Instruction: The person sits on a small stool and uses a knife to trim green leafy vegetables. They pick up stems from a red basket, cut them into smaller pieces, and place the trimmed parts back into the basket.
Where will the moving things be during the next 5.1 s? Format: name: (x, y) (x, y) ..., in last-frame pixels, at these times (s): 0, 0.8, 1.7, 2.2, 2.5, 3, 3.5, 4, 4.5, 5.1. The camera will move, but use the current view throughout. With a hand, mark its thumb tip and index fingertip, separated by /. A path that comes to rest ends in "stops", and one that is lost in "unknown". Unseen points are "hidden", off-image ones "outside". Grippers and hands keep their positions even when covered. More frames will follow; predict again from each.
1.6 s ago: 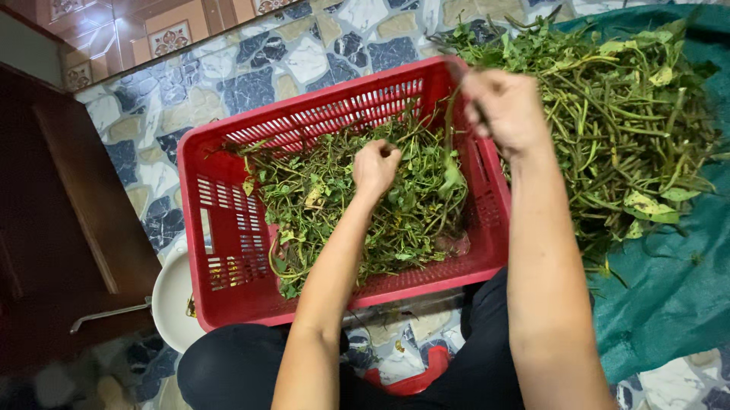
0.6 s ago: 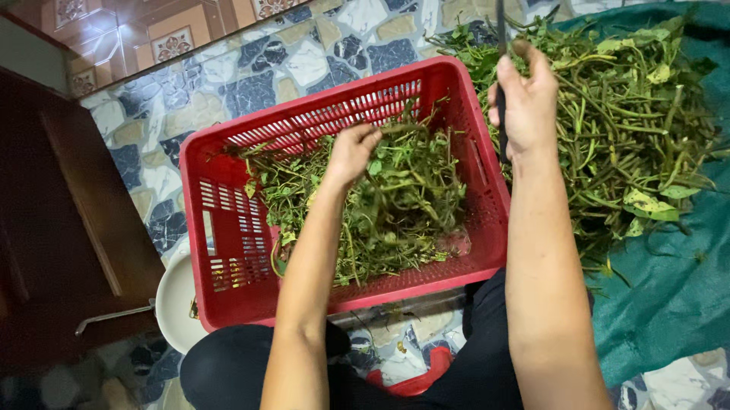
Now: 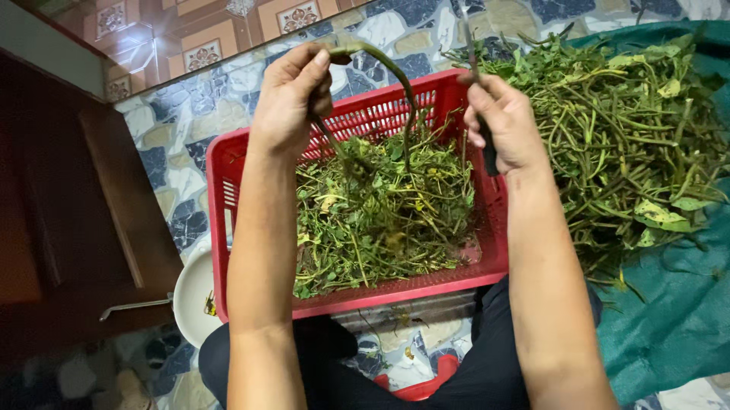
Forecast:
black-handled knife: (477, 85) (401, 157) (391, 140) (446, 107) (419, 134) (394, 156) (375, 173) (420, 140) (415, 119) (574, 40)
long curved leafy vine: (382, 59) (363, 108) (375, 166) (337, 137) (332, 125) (354, 137) (384, 157) (369, 148) (385, 166) (332, 146)
left hand: (323, 54)/(337, 60) (346, 164)/(323, 143) (366, 176)/(368, 173) (320, 164)/(325, 166) (311, 159)/(314, 161) (330, 164)/(335, 166) (357, 173)/(365, 166) (345, 172)/(354, 169) (366, 183)/(372, 175) (321, 160)/(329, 157)
right hand: (470, 89)/(462, 83) (399, 171)/(397, 161) (391, 159)/(401, 157) (429, 138)/(430, 135) (422, 157)/(429, 134) (400, 164)/(405, 114) (383, 176)/(387, 151) (420, 132)/(414, 137) (425, 118)/(432, 120) (544, 61)/(601, 37)

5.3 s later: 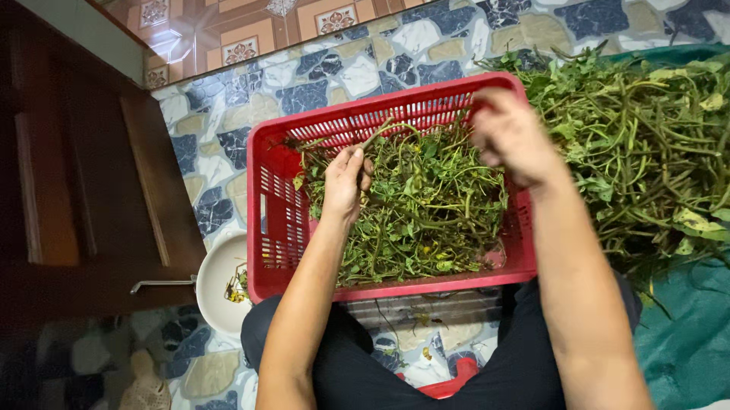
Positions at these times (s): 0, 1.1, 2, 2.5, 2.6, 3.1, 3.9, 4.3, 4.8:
black-handled knife: (586, 64) (435, 141) (457, 131) (457, 132) (457, 132) (473, 125) (492, 105) (404, 170) (483, 94)
long curved leafy vine: (367, 141) (411, 162) (438, 166) (439, 167) (439, 166) (451, 151) hidden hidden hidden
brownish green stem: hidden hidden hidden hidden hidden hidden (396, 141) (404, 152) (444, 141)
left hand: (357, 151)/(367, 149) (389, 162)/(397, 176) (424, 195)/(418, 183) (430, 200)/(420, 183) (430, 197)/(421, 185) (372, 181)/(362, 163) (381, 160)/(379, 149) (389, 166)/(396, 162) (424, 182)/(431, 185)
right hand: (480, 120)/(475, 99) (423, 155)/(423, 159) (431, 143)/(436, 138) (431, 143)/(437, 138) (432, 143)/(438, 138) (447, 135)/(452, 129) (469, 122)/(491, 97) (406, 177)/(407, 141) (474, 104)/(501, 97)

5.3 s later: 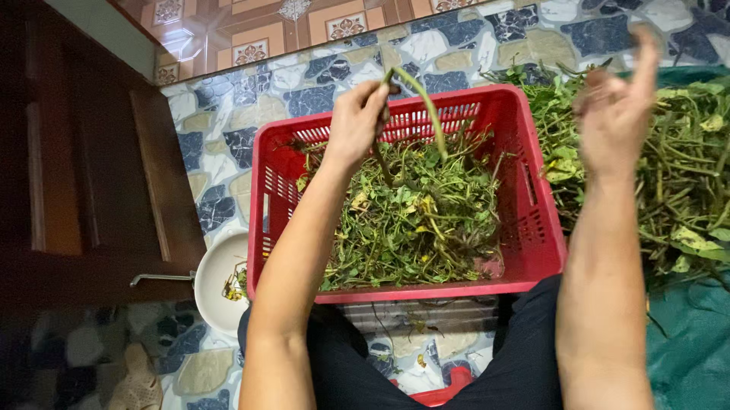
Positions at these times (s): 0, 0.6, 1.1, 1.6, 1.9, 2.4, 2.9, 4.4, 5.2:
black-handled knife: (480, 109) (467, 114) (470, 114) (473, 114) (505, 101) (468, 122) (600, 56) (444, 134) (390, 184)
thick bent green stem: (405, 77) (462, 112) (420, 146) (452, 128) (477, 93) (470, 124) (476, 136) hidden hidden
long green stalk with leaves: hidden hidden hidden hidden hidden hidden hidden (422, 135) (377, 186)
left hand: (384, 91)/(398, 94) (447, 169)/(448, 151) (404, 159)/(408, 137) (428, 162)/(432, 156) (427, 118)/(429, 103) (446, 142)/(446, 120) (452, 165)/(457, 162) (431, 163)/(439, 159) (374, 166)/(378, 171)
right hand: (606, 61)/(640, 35) (481, 126)/(468, 125) (430, 160)/(426, 139) (479, 120)/(469, 112) (505, 102)/(533, 69) (478, 133)/(479, 124) (589, 77)/(628, 76) (447, 150)/(442, 127) (398, 199)/(386, 169)

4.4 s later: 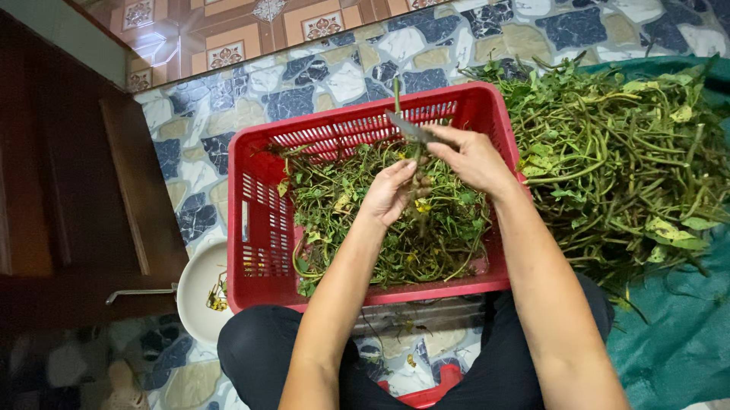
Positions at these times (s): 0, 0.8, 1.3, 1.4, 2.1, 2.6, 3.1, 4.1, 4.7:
black-handled knife: (424, 136) (373, 188) (408, 153) (404, 154) (404, 171) (404, 173) (410, 146) (480, 150) (510, 124)
long green stalk with leaves: (404, 137) (361, 190) (351, 170) (352, 166) (317, 182) (364, 206) (444, 142) (466, 111) hidden
left hand: (414, 164)/(422, 160) (357, 171)/(361, 175) (334, 161)/(338, 165) (326, 160)/(330, 164) (347, 169)/(346, 170) (366, 182)/(381, 183) (391, 179)/(399, 184) (426, 163)/(422, 153) (415, 189)/(406, 185)
right hand: (429, 152)/(422, 129) (382, 203)/(368, 173) (417, 169)/(413, 151) (411, 171)/(411, 145) (400, 178)/(395, 171) (407, 176)/(401, 143) (415, 152)/(426, 143) (467, 119)/(464, 128) (514, 101)/(499, 105)

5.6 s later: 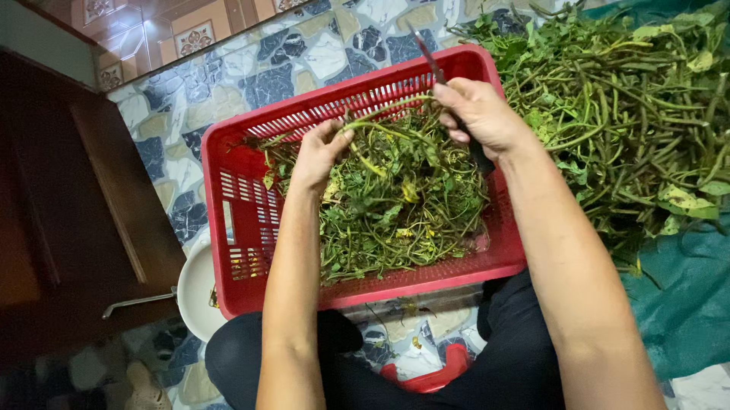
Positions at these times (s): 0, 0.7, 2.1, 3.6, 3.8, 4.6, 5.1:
black-handled knife: (449, 97) (487, 66) (525, 98) (474, 99) (466, 105) (458, 111) (497, 79)
branching leafy stem: (388, 114) (449, 111) (415, 96) (440, 108) (448, 115) (433, 100) (453, 88)
left hand: (353, 133)/(353, 130) (445, 139)/(435, 102) (407, 112)/(417, 112) (447, 122)/(447, 109) (446, 127)/(445, 114) (438, 101)/(446, 112) (422, 155)/(430, 153)
right hand: (432, 90)/(434, 104) (471, 68)/(473, 84) (506, 55)/(501, 49) (478, 84)/(461, 99) (461, 98)/(442, 92) (463, 89)/(446, 100) (511, 52)/(496, 87)

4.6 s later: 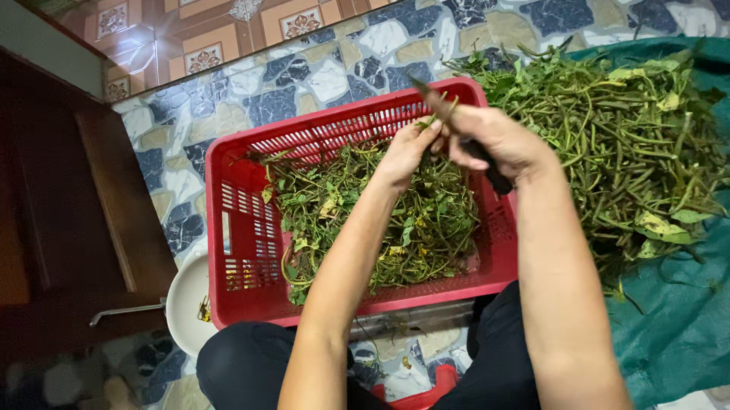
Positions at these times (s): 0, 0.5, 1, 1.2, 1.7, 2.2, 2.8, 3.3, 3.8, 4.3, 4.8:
black-handled knife: (456, 131) (490, 105) (572, 98) (474, 125) (428, 117) (433, 126) (449, 125) (606, 95) (435, 129) (546, 73) (422, 138)
branching leafy stem: (433, 121) (452, 111) hidden hidden hidden hidden hidden hidden hidden hidden hidden
arched green vine: hidden hidden (381, 150) (373, 141) (408, 140) (408, 132) (393, 127) (354, 88) (388, 103) (440, 147) (441, 116)
left hand: (437, 123)/(444, 133) (420, 172)/(428, 171) (380, 122)/(392, 123) (367, 105)/(378, 101) (364, 107)/(379, 105) (397, 135)/(406, 128) (354, 126)/(359, 111) (329, 115)/(334, 104) (376, 123)/(385, 112) (421, 170)/(428, 173) (415, 142)/(425, 144)
right hand: (461, 112)/(446, 121) (503, 82)/(489, 112) (604, 57)/(564, 74) (467, 102)/(451, 112) (418, 146)/(418, 144) (432, 150)/(438, 144) (449, 146)/(452, 141) (585, 66)/(593, 76) (438, 108)/(420, 127) (531, 60)/(544, 77) (420, 144)/(427, 115)

